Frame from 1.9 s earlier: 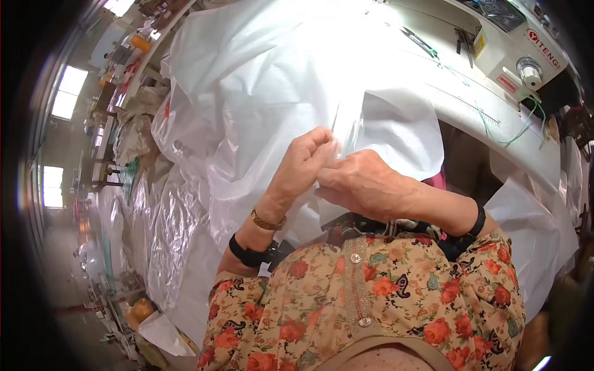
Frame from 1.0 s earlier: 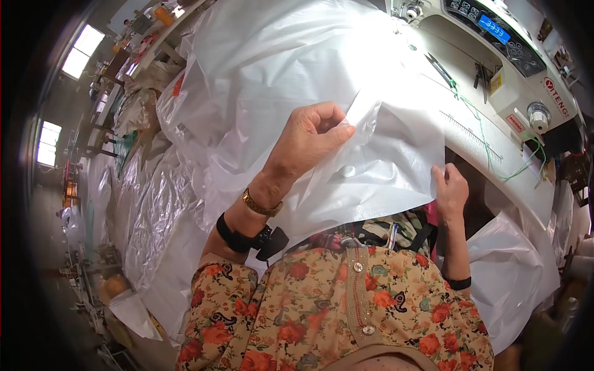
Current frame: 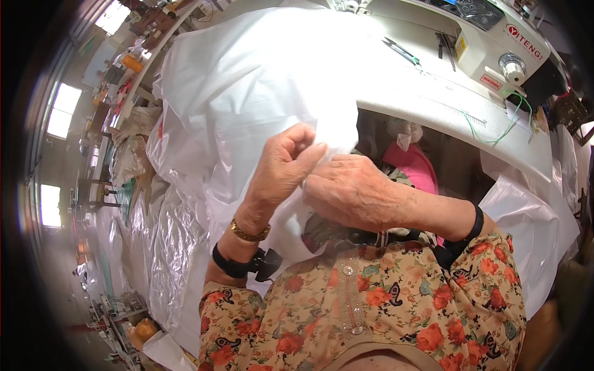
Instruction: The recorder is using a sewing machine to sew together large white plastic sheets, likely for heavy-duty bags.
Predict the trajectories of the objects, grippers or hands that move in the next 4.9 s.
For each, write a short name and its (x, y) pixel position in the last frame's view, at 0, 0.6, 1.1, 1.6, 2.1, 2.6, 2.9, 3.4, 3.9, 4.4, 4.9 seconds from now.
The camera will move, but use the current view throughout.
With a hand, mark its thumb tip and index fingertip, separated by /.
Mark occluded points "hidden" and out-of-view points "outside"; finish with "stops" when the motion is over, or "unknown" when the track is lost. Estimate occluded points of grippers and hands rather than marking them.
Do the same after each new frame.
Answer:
large white plastic sheet with clear liner: (260, 102) (254, 68) (250, 121) (248, 126) (247, 130) (247, 137) (261, 132) (263, 103) (243, 94) (236, 95) (273, 101)
left hand: (320, 141)/(321, 149) (298, 112)/(290, 116) (311, 167)/(310, 165) (299, 161)/(302, 144) (303, 144)/(299, 147) (294, 159)/(297, 148) (324, 162)/(323, 150) (334, 148)/(326, 150) (331, 86)/(328, 88) (339, 50)/(338, 49) (268, 68)/(269, 66)
right hand: (315, 206)/(325, 198) (220, 164)/(217, 158) (332, 145)/(338, 142) (330, 105)/(325, 99) (330, 103)/(330, 96) (332, 75)/(340, 60) (338, 57)/(343, 40) (348, 60)/(356, 44) (345, 60)/(351, 40) (348, 51)/(347, 39) (347, 51)/(351, 42)

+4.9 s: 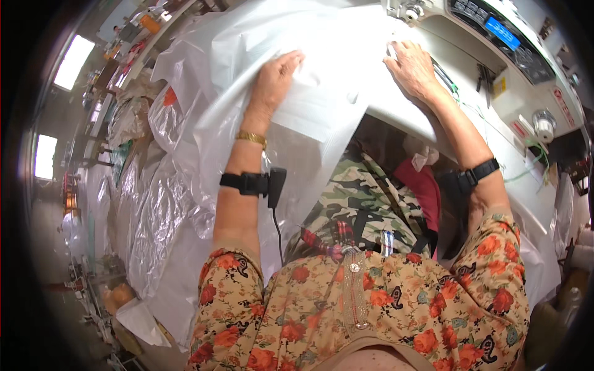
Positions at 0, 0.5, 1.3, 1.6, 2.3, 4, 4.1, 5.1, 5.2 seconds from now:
large white plastic sheet with clear liner: (297, 93) (308, 81) (332, 99) (319, 97) (305, 116) (310, 119) (315, 112) (306, 118) (307, 117)
left hand: (300, 58)/(300, 55) (312, 54)/(311, 51) (303, 58)/(301, 54) (308, 61)/(303, 56) (314, 181)/(305, 156) (330, 165)/(332, 145) (330, 147)/(336, 125) (346, 142)/(348, 140) (345, 142)/(348, 141)
right hand: (385, 58)/(390, 49) (328, 161)/(330, 169) (427, 170)/(413, 189) (410, 165)/(422, 171) (313, 222)/(310, 222) (352, 183)/(342, 189) (352, 184)/(342, 190) (334, 193)/(347, 196) (334, 193)/(347, 196)

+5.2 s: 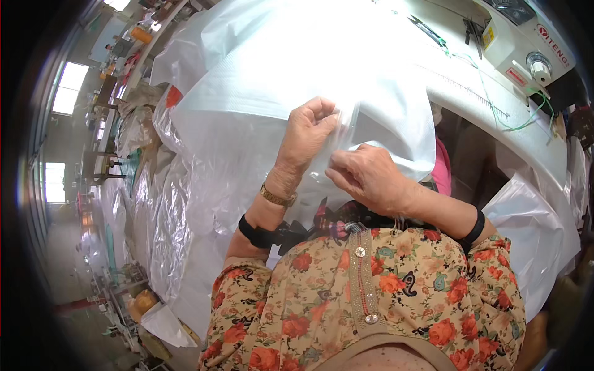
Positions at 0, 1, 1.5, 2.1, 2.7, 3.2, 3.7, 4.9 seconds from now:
large white plastic sheet with clear liner: (292, 93) (284, 88) (275, 83) (285, 68) (258, 68) (264, 101) (261, 108) (275, 98)
left hand: (339, 114)/(342, 113) (337, 97)/(340, 113) (355, 105)/(352, 113) (334, 96)/(329, 109) (328, 115)/(326, 111) (335, 123)/(338, 125) (341, 130)/(329, 113) (344, 121)/(349, 113)
right hand: (331, 170)/(345, 173) (417, 143)/(426, 148) (352, 163)/(365, 161) (337, 161)/(350, 149) (280, 162)/(278, 153) (350, 105)/(339, 97) (348, 119)/(345, 112) (356, 33)/(359, 16)

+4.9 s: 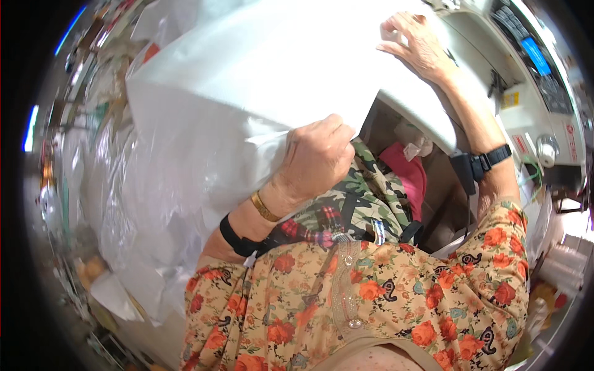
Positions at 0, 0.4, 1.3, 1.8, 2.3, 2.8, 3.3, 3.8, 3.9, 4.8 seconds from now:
large white plastic sheet with clear liner: (269, 93) (285, 59) (252, 20) (259, 18) (272, 6) (247, 9) (275, 66) (282, 95) (284, 89) (262, 73)
left hand: (340, 142)/(349, 135) (342, 137)/(340, 139) (375, 36)/(365, 37) (364, 52)/(362, 41) (374, 38)/(369, 20) (382, 27)/(379, 8) (389, 13)/(410, 11) outside outside (167, 47)/(155, 34)
right hand: (378, 47)/(389, 31) (380, 53)/(397, 39) (383, 47)/(384, 34) (388, 47)/(385, 40) (387, 44)/(384, 34) (385, 36)/(385, 30) (396, 44)/(397, 30) (426, 61)/(429, 47) (424, 63)/(425, 45) (404, 51)/(402, 38)

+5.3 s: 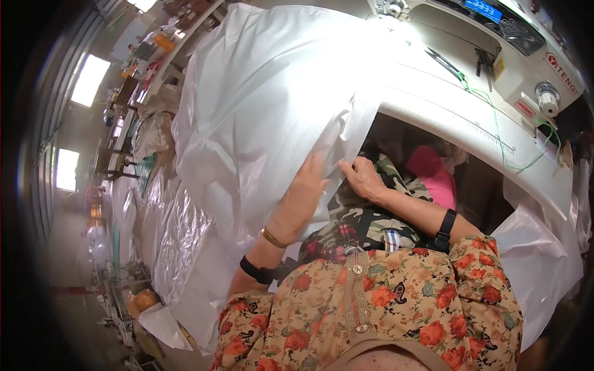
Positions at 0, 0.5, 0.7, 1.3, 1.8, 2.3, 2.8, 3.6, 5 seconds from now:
large white plastic sheet with clear liner: (274, 125) (279, 150) (277, 151) (297, 113) (249, 108) (276, 94) (281, 108) (283, 147) (293, 93)
left hand: (326, 184)/(322, 160) (166, 199)/(165, 189) (206, 177)/(209, 174) (319, 161)/(326, 156) (218, 130)/(230, 124) (224, 123)/(247, 118) (212, 21)/(250, 14) (233, 220)/(230, 220) (254, 112)/(262, 97)
right hand: (338, 162)/(347, 171) (418, 160)/(396, 133) (411, 179)/(392, 146) (452, 183)/(423, 162) (392, 195)/(399, 209) (386, 187)/(397, 192) (364, 30)/(361, 33) (353, 206)/(352, 221) (379, 187)/(377, 200)

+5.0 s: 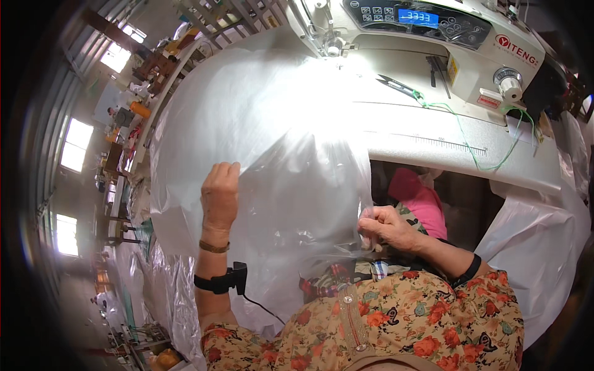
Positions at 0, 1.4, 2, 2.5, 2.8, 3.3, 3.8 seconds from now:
large white plastic sheet with clear liner: (265, 153) (260, 165) (262, 167) (262, 163) (261, 158) (257, 157) (252, 160)
left hand: (234, 176)/(239, 161) (318, 201)/(325, 197) (319, 193)/(309, 202) (310, 191)/(308, 198) (308, 188)/(307, 196) (287, 183)/(283, 186) (325, 199)/(322, 201)
right hand: (359, 222)/(361, 233) (318, 248)/(324, 241) (328, 200)/(331, 206) (321, 207)/(325, 221) (307, 208)/(310, 218) (354, 189)/(356, 191) (327, 224)/(335, 220)

